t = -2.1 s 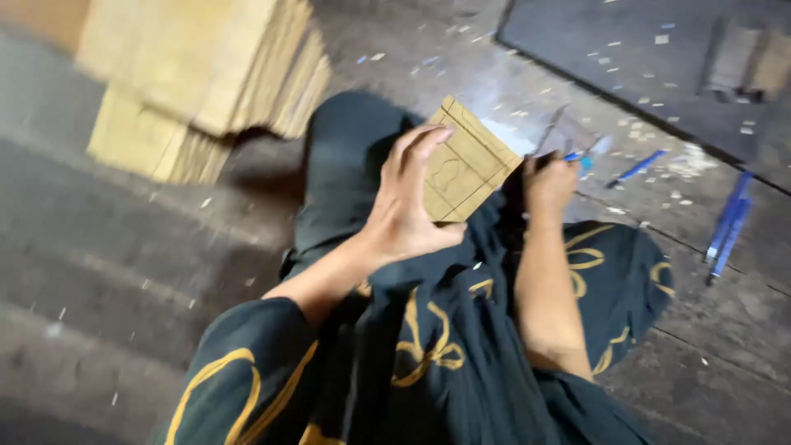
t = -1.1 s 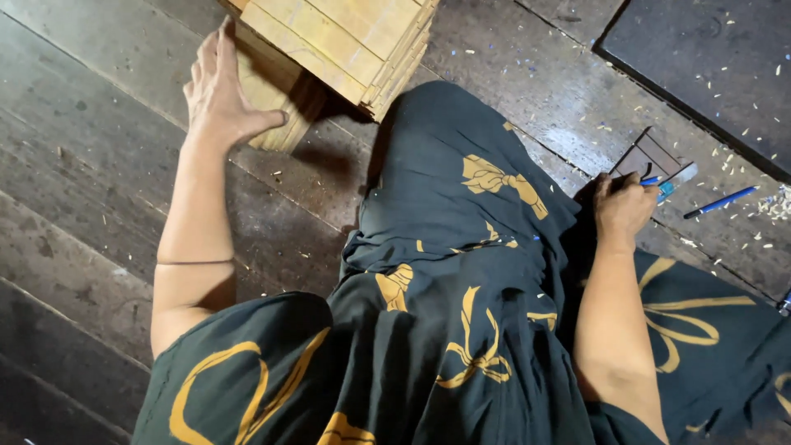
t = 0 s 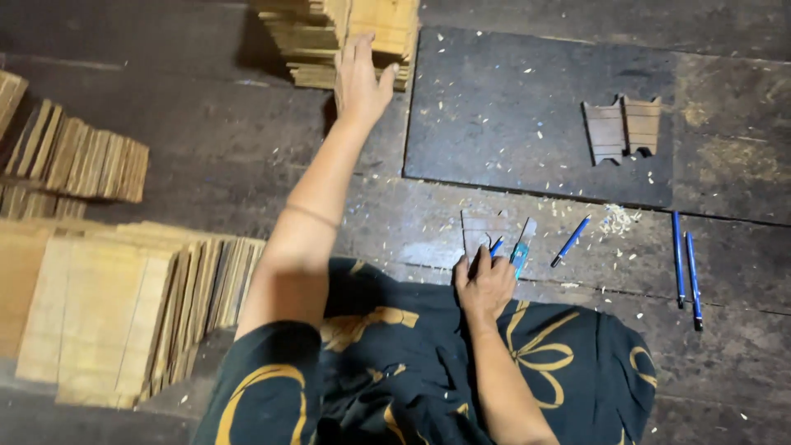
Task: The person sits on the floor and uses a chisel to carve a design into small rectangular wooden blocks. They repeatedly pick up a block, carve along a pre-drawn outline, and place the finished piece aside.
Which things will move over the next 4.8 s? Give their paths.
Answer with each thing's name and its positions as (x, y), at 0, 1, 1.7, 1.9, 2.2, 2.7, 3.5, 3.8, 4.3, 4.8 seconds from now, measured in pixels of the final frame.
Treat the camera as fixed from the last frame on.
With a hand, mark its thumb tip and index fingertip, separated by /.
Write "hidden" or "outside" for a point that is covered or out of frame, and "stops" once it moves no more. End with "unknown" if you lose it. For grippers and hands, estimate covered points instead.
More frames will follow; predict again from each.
rectangular yellow wooden block: (378, 25) (394, 58) (423, 223) (424, 227) (430, 222) (434, 213) stops
brown template with cut-out: (486, 232) (486, 232) (486, 232) (486, 232) (481, 236) (483, 227) (430, 212) (431, 209) (429, 209) (424, 206)
blue pencil: (496, 247) (496, 241) (491, 246) (496, 248) (490, 242) (491, 233) (454, 228) (455, 224) (452, 223) (473, 224)
left hand: (392, 65)/(372, 33) (410, 42)/(399, 23) (434, 264)/(414, 221) (420, 273)/(411, 221) (418, 261)/(415, 215) (428, 251)/(420, 206) (410, 253)/(411, 195) (412, 249)/(413, 200) (412, 250)/(413, 200) (430, 246)/(426, 202)
right hand: (467, 258)/(484, 247) (469, 250)/(484, 242) (459, 257)/(479, 247) (478, 268)/(484, 253) (489, 273)/(483, 254) (484, 262)/(486, 242) (442, 255)/(449, 230) (437, 247)/(448, 224) (439, 245)/(445, 223) (468, 234)/(470, 227)

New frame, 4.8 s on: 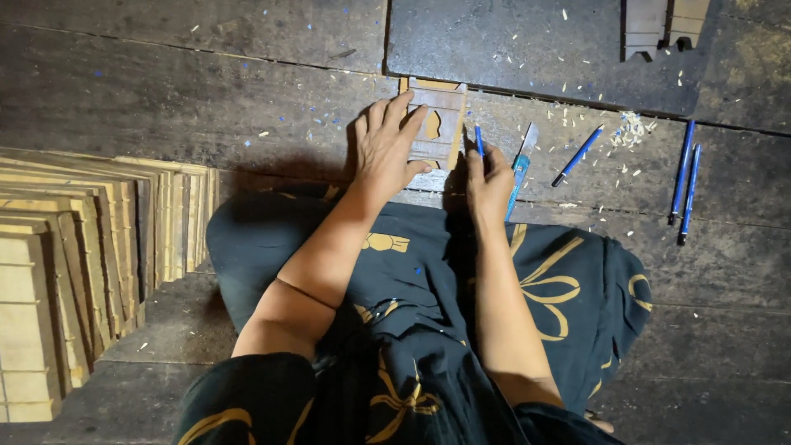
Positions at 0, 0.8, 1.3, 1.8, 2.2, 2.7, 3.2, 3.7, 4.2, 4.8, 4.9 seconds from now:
rectangular yellow wooden block: (433, 122) (432, 125) (430, 121) (463, 124) (467, 117) (435, 125) (424, 118) stops
brown template with cut-out: (434, 122) (437, 121) (499, 122) (506, 120) (506, 120) (506, 120) (506, 120) (506, 120) (485, 131) (477, 139) (470, 144)
blue pencil: (478, 140) (458, 120) (495, 140) (487, 155) (499, 148) (504, 125) (450, 147) (493, 143) (508, 141) stops
left hand: (427, 170)/(425, 111) (404, 144)/(409, 94) (388, 130)/(394, 90) (433, 141)/(437, 112) (442, 137)/(442, 100) (419, 120)/(392, 93) (427, 156)/(406, 87) (419, 172)/(416, 97) (422, 171)/(421, 99) (398, 150)/(398, 91) (397, 138)/(393, 86)
right hand: (472, 152)/(474, 143) (408, 147)/(465, 115) (473, 151)/(505, 141) (459, 151)/(470, 138) (478, 144)/(494, 134) (477, 123)/(469, 123) (449, 153)/(456, 149) (470, 154)/(514, 143) (467, 159)/(524, 151) (469, 165)/(514, 159) (466, 163)/(504, 161)

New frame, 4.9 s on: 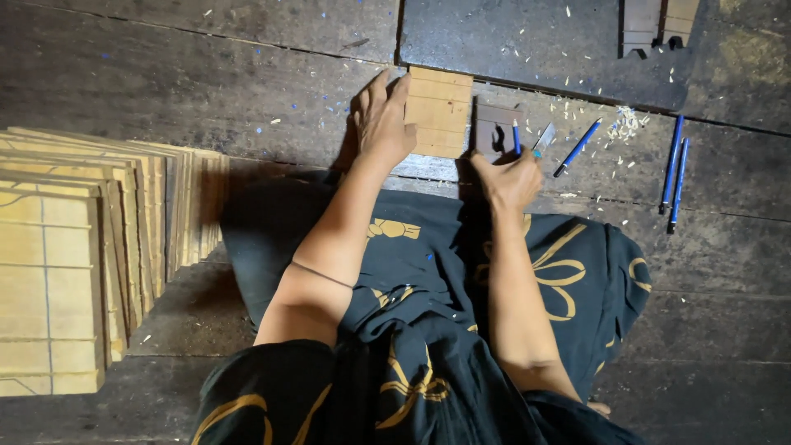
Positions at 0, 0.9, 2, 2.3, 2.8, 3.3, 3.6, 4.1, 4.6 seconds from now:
brown template with cut-out: (497, 129) (462, 126) (438, 112) stops
blue pencil: (517, 137) (481, 142) (446, 149) (444, 150) (485, 139) (477, 115) (472, 96) (476, 96) (480, 95)
left hand: (410, 129)/(407, 77) (419, 162)/(409, 85) (419, 164)/(415, 87) (420, 163)/(418, 90) (399, 101)/(398, 59) (431, 153)/(438, 104) (435, 151)/(437, 100) (428, 145)/(437, 90) (435, 149)/(436, 92)
right hand: (477, 154)/(512, 153) (444, 159)/(480, 150) (446, 159)/(452, 139) (446, 158)/(452, 139) (477, 143)/(485, 128) (481, 131)/(482, 115) (475, 115)/(477, 98) (479, 124)/(477, 127) (489, 104)/(484, 106)

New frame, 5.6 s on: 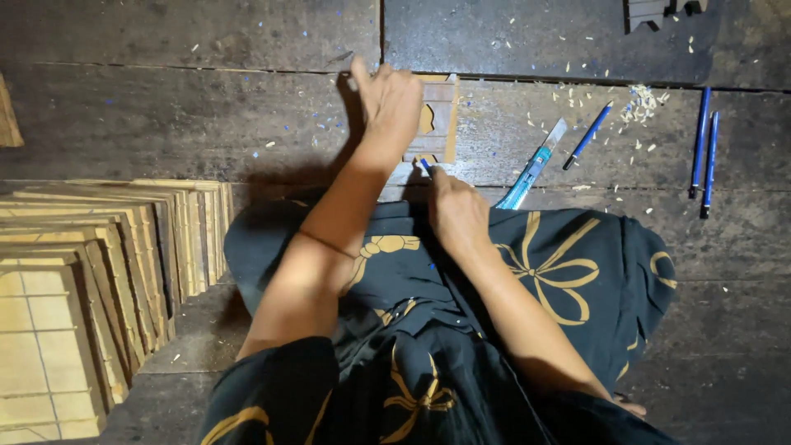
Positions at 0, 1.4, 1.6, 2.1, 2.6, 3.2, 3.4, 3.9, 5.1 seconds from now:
blue pencil: (426, 167) hidden hidden hidden (430, 79) hidden hidden hidden (434, 124)
right hand: (445, 200)/(439, 171) (410, 182)/(410, 155) (393, 136)/(400, 117) (416, 197)/(413, 172) (443, 88)/(440, 81) (434, 74)/(435, 81) (439, 76)/(432, 76) (459, 65)/(456, 73) (445, 143)/(447, 129)

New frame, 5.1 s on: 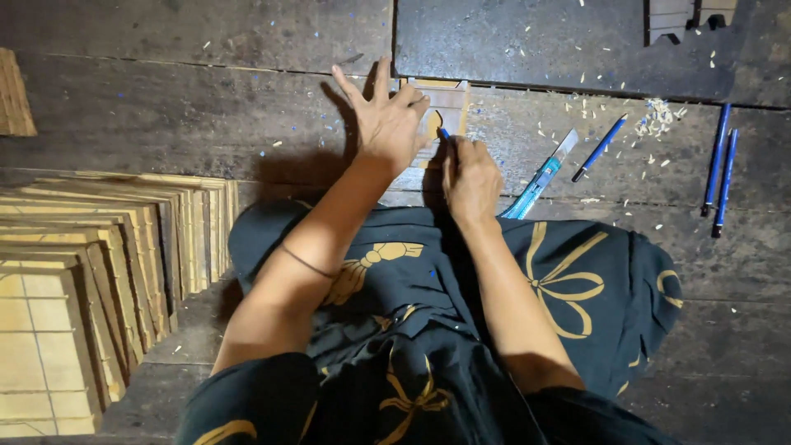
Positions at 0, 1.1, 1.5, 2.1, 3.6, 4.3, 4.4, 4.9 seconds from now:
blue pencil: (444, 133) (438, 116) (433, 125) (433, 122) (440, 123) hidden hidden hidden
left hand: (423, 138)/(423, 110) (412, 132)/(425, 105) (406, 132)/(425, 105) (407, 128)/(425, 105) (424, 127)/(429, 102) (437, 136)/(430, 102) (430, 130)/(430, 101) (408, 147)/(403, 138)
right hand: (453, 153)/(456, 139) (446, 128)/(452, 132) (438, 133)/(447, 142) (451, 132)/(437, 129) (436, 141)/(432, 139) (424, 149)/(424, 145) (423, 149)/(423, 147) (434, 123)/(432, 110)

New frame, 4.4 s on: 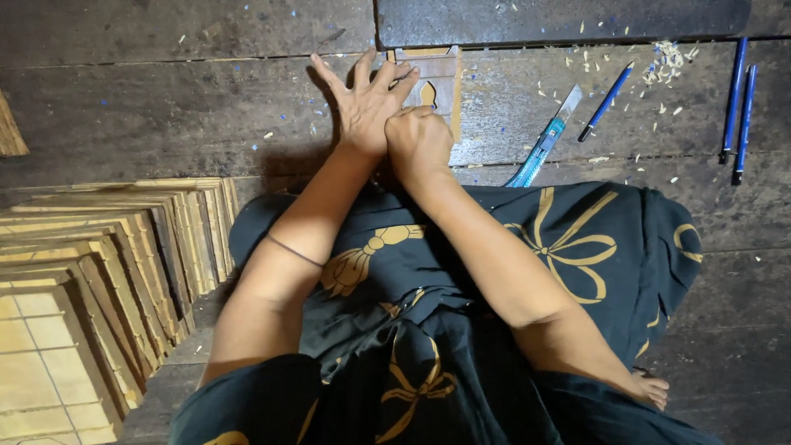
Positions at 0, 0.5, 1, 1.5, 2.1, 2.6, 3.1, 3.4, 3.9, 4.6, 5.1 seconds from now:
rectangular yellow wooden block: (428, 94) (428, 94) (428, 94) (428, 94) (428, 94) (428, 94) (428, 94) (428, 94) (417, 99) (427, 93) (298, 380)
brown template with cut-out: (430, 93) (427, 109) (426, 102) (425, 98) (423, 98) (424, 98) (424, 98) (425, 99) (430, 97) (499, 144) (492, 142)
blue pencil: hidden hidden hidden (431, 105) (424, 155) (406, 166) (419, 147) (434, 148) (450, 130) (524, 178) (502, 166)
left hand: (419, 104)/(416, 74) (399, 125)/(392, 116) (417, 124)/(406, 87) (414, 127)/(411, 73) (410, 127)/(410, 74) (410, 126)/(411, 75) (411, 128)/(410, 73) (412, 128)/(412, 73) (397, 109)/(389, 82) (456, 130)/(407, 66) (319, 420)/(256, 353)
right hand: (414, 126)/(414, 123) (422, 97)/(420, 83) (433, 99)/(442, 85) (438, 98)/(436, 90) (433, 163)/(431, 162) (417, 173)/(417, 173) (422, 159)/(427, 158) (439, 166)/(446, 162) (450, 156)/(436, 121) (528, 194)/(536, 155) (511, 178)/(510, 175)

